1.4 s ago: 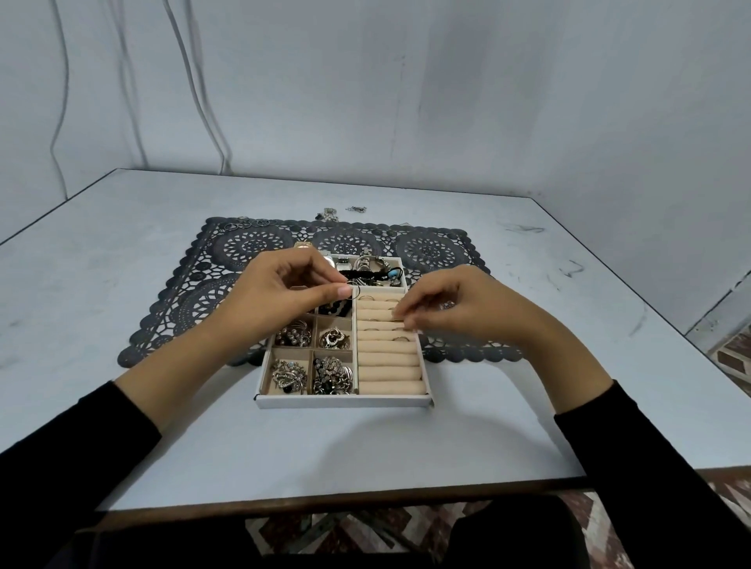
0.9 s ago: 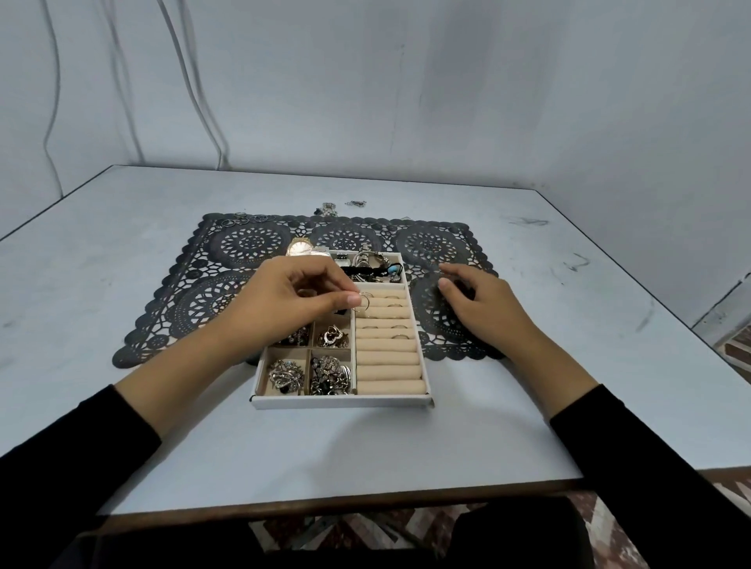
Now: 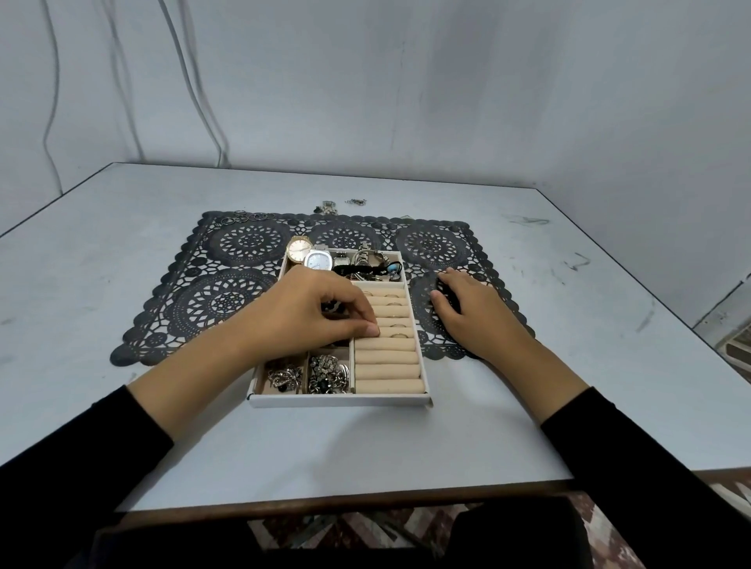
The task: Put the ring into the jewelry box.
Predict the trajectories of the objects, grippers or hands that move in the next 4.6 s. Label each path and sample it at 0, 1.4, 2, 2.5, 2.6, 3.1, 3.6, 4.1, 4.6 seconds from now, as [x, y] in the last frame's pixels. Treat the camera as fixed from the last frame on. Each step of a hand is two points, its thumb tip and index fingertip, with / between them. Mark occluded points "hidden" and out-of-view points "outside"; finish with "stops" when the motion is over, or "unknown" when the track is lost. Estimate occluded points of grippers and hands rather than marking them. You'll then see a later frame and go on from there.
left hand: [380, 330]/[377, 321] [368, 299]/[371, 292] [258, 241]/[260, 226] [263, 235]/[255, 209] [268, 230]/[260, 208] [266, 226]/[281, 208] [261, 213]/[272, 202] [284, 216]/[288, 215] [285, 221]/[284, 217]
right hand: [433, 292]/[437, 272] [441, 283]/[439, 273] [415, 244]/[415, 229] [348, 229]/[340, 214] [333, 227]/[323, 212] [299, 217]/[282, 207] [300, 216]/[288, 208] [298, 216]/[288, 214] [298, 217]/[291, 215]

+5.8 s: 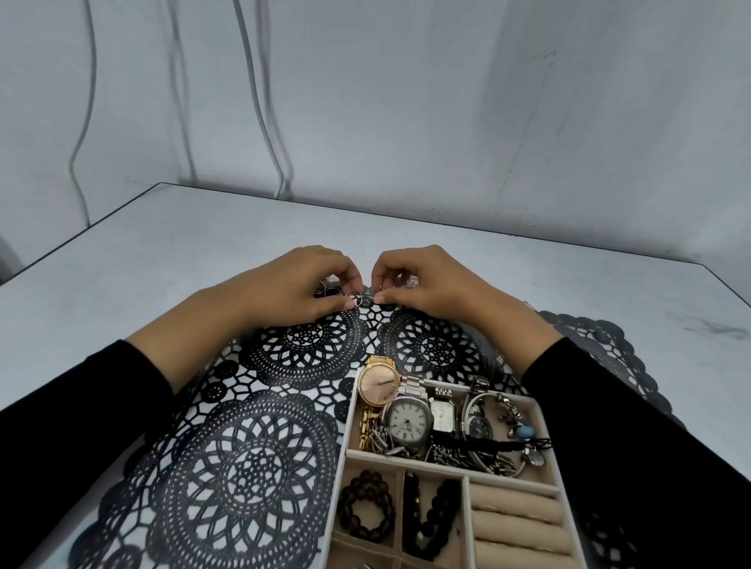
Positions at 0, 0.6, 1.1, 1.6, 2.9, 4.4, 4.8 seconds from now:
thin metal ring: [372, 294] [434, 281] [498, 344] [562, 462] outside outside outside
thin metal ring: [356, 297] [362, 287] [399, 348] [457, 464] [477, 509] [480, 507] [504, 545]
left hand: [354, 303]/[361, 291] [363, 292]/[355, 283] [402, 365]/[391, 351] [459, 508]/[446, 474] outside/[475, 539] outside/[484, 558] outside
right hand: [375, 298]/[375, 288] [447, 286]/[444, 277] [524, 365]/[511, 338] [615, 539]/[594, 484] outside [652, 515]/[626, 475] [615, 485]/[610, 429]

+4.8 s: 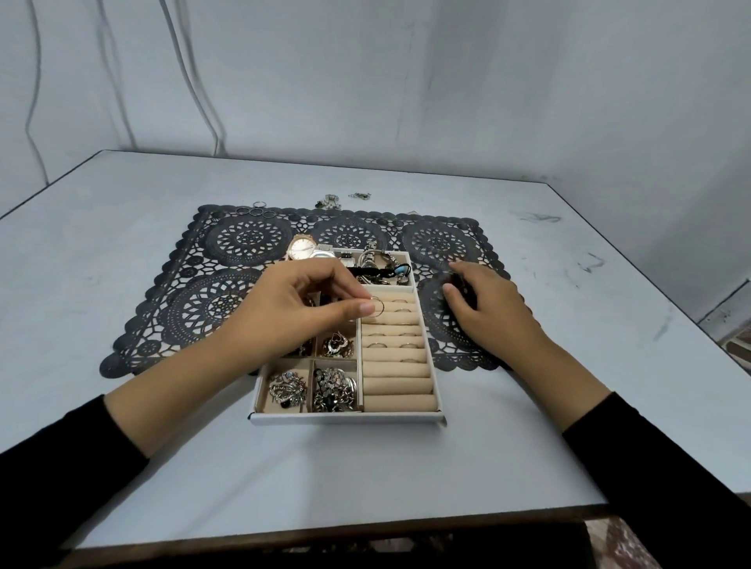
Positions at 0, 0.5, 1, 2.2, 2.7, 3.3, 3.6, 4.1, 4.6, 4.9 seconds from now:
thin metal ring: [375, 306] [386, 344] [384, 357] stops
left hand: [372, 309]/[366, 301] [390, 345]/[387, 334] [389, 351]/[389, 342] [383, 334]/[385, 324] [260, 234]/[261, 220] [244, 223]/[241, 200] [243, 217]/[250, 202] [244, 216]/[248, 208] stops
right hand: [448, 285]/[450, 262] [444, 290]/[449, 269] [445, 288]/[451, 268] [445, 288]/[450, 268] [447, 236]/[449, 224] [305, 205]/[303, 196] [276, 216]/[268, 207] [277, 217]/[271, 214] [284, 219]/[284, 213] [292, 216]/[292, 209]

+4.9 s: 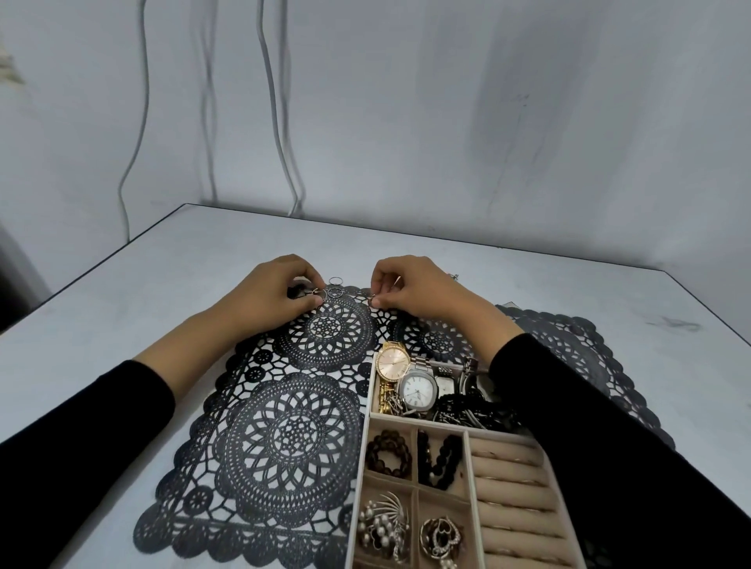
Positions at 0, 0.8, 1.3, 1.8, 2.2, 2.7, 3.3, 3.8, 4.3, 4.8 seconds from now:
thin metal ring: [370, 300] [432, 306] [530, 361] [579, 501] outside outside outside outside outside outside
thin metal ring: [322, 294] [332, 295] [422, 350] [470, 399] [473, 408] [465, 400] [466, 402] [464, 403] [469, 412] [483, 471]
left hand: [321, 298]/[322, 288] [334, 296]/[330, 291] [426, 362]/[424, 356] [483, 430]/[473, 412] [493, 445]/[476, 423] [487, 437]/[473, 419] [491, 446]/[478, 422] [490, 448]/[481, 431] [498, 464]/[487, 441] [524, 530]/[511, 511]
right hand: [373, 303]/[375, 295] [443, 316]/[440, 306] [554, 380]/[545, 357] [619, 547]/[609, 523] outside outside outside outside [619, 443]/[601, 422] [584, 441]/[579, 404]

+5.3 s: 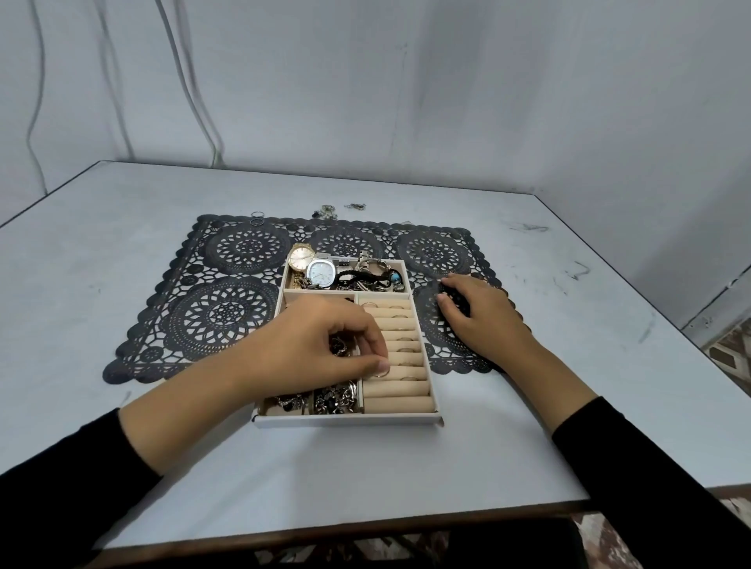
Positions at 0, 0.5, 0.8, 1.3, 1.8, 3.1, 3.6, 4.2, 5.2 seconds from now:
thin metal ring: [257, 215] [257, 215] [257, 215] [257, 215] [257, 215] [257, 215] [260, 206] [286, 203] [284, 206]
left hand: [389, 365]/[386, 357] [383, 373]/[386, 365] [382, 370]/[386, 362] [380, 379]/[385, 367] [379, 374]/[386, 367] [267, 231]/[273, 223] [272, 236]/[265, 212] [280, 223]/[289, 208] [285, 211]/[289, 209]
right hand: [441, 294]/[441, 276] [441, 294]/[440, 277] [442, 295]/[442, 277] [442, 295]/[442, 277] [441, 296]/[441, 277] [434, 260]/[435, 243] [364, 231]/[358, 215] [320, 227]/[306, 216] [299, 221]/[290, 215]

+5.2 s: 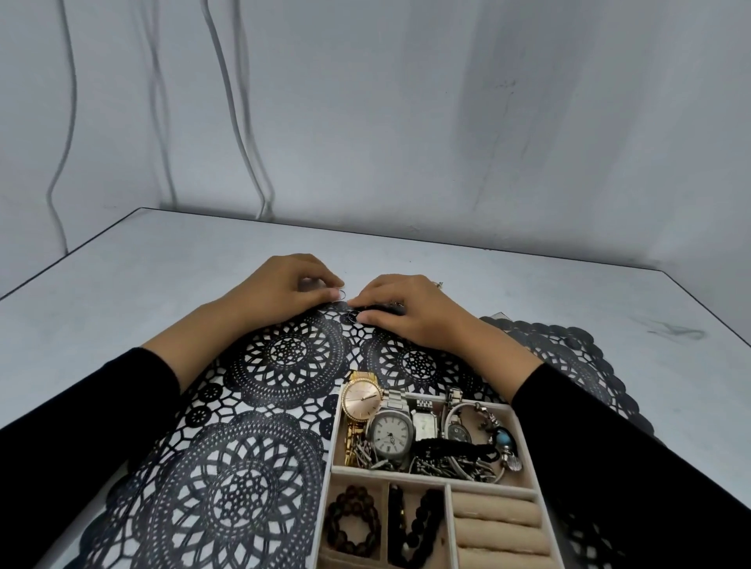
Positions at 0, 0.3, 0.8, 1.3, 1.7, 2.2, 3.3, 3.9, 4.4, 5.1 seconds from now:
thin metal ring: hidden [355, 313] [356, 313] [373, 312] [426, 289] [472, 343] outside outside outside outside
thin metal ring: [340, 293] [341, 294] [340, 294] [336, 293] [334, 293] [378, 365] outside outside outside outside
left hand: [340, 294]/[345, 288] [343, 296]/[344, 288] [342, 295]/[341, 287] [338, 296]/[338, 287] [335, 285]/[333, 284] [370, 333]/[365, 327] outside/[466, 548] outside/[459, 549] outside/[461, 556] outside/[467, 561]
right hand: [357, 314]/[347, 301] [356, 317]/[350, 309] [356, 319]/[359, 306] [374, 318]/[375, 309] [436, 292]/[430, 281] [496, 359]/[483, 330] outside outside outside outside

